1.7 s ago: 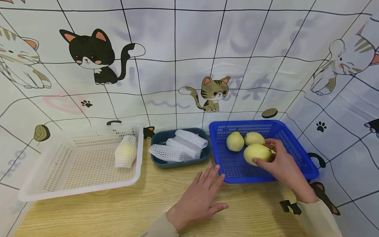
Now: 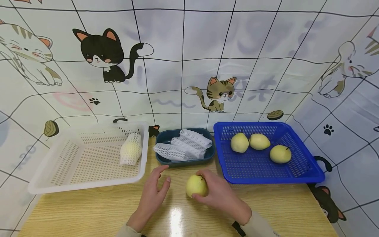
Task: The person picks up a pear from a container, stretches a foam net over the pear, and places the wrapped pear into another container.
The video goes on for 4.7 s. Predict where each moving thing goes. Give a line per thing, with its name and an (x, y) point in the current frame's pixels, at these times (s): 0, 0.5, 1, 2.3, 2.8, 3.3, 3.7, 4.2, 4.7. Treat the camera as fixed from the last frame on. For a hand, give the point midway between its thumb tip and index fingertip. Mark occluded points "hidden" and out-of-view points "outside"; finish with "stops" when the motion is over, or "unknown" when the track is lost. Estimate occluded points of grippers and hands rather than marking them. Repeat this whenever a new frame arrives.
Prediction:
yellow pear: (197, 187) (188, 191) stops
white foam net sleeve: (171, 152) (171, 152) (171, 152) (176, 153) (174, 150) (176, 151) (178, 154) (184, 156) (182, 169)
left hand: (171, 173) (171, 172) (172, 164) (178, 154) (173, 147) (168, 149) (168, 153) (169, 161) (161, 160)
right hand: (197, 185) (187, 191) (186, 191) (199, 177) (200, 175) (202, 170) (200, 165) (205, 158) (205, 160)

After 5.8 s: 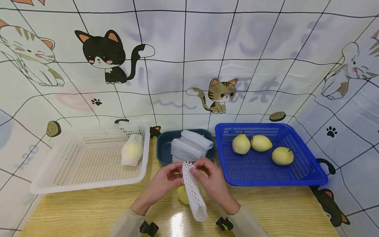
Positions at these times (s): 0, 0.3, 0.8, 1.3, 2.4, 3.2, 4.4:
white foam net sleeve: (194, 192) (191, 191) (187, 185) (188, 183) (189, 189) (189, 192) (188, 194)
left hand: (189, 173) (185, 176) (182, 176) (180, 174) (181, 178) (180, 181) (179, 189)
right hand: (194, 169) (197, 169) (204, 168) (200, 170) (199, 175) (200, 178) (203, 184)

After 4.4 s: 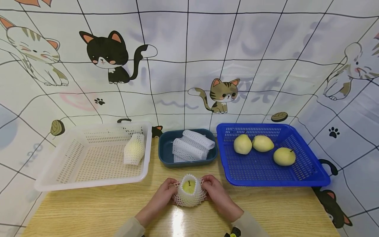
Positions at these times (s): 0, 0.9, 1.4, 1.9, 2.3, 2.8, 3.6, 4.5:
yellow pear: (189, 191) (189, 191) (189, 191) (189, 191) (190, 191) (191, 193) (185, 180) (156, 173)
white foam net sleeve: (189, 193) (189, 194) (189, 195) (190, 196) (190, 194) (191, 194) (185, 183) (157, 176)
left hand: (180, 188) (180, 185) (180, 185) (178, 189) (188, 188) (194, 195) (185, 173) (160, 166)
right hand: (204, 184) (204, 184) (205, 182) (205, 183) (198, 188) (194, 194) (198, 185) (190, 179)

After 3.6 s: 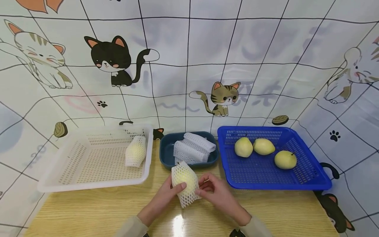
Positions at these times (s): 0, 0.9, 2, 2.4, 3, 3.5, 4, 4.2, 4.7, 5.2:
yellow pear: (185, 182) (157, 175) (118, 141) (112, 142) (115, 152) (112, 152) (109, 151) stops
white foam net sleeve: (186, 185) (159, 178) (118, 146) (111, 148) (115, 154) (112, 155) (108, 153) stops
left hand: (186, 175) (162, 168) (119, 140) (113, 139) (120, 145) (118, 140) (128, 131) (144, 134) (202, 181) (233, 199)
right hand: (199, 187) (191, 181) (147, 188) (147, 188) (148, 188) (148, 187) (169, 183) (183, 181) (227, 171) (247, 154)

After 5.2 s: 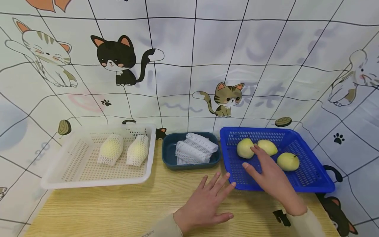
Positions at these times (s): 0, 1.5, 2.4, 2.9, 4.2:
yellow pear: (245, 148) (244, 150) (246, 144) (249, 145) (204, 180)
right hand: (250, 155) (244, 146) (248, 136) (251, 139) (202, 177)

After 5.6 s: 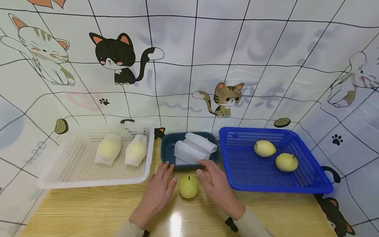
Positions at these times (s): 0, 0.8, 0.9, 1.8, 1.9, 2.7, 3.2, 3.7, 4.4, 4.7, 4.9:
white foam net sleeve: (191, 152) (188, 153) (188, 153) (194, 159) (195, 159) (200, 173) (198, 189) (198, 187) (189, 177) (188, 180) (189, 180)
left hand: (177, 172) (175, 172) (175, 172) (176, 163) (180, 160) (186, 165) (192, 168) (188, 173) (180, 169) stops
right hand: (199, 167) (200, 153) (200, 152) (212, 162) (212, 163) (214, 161) (192, 162) (200, 166) stops

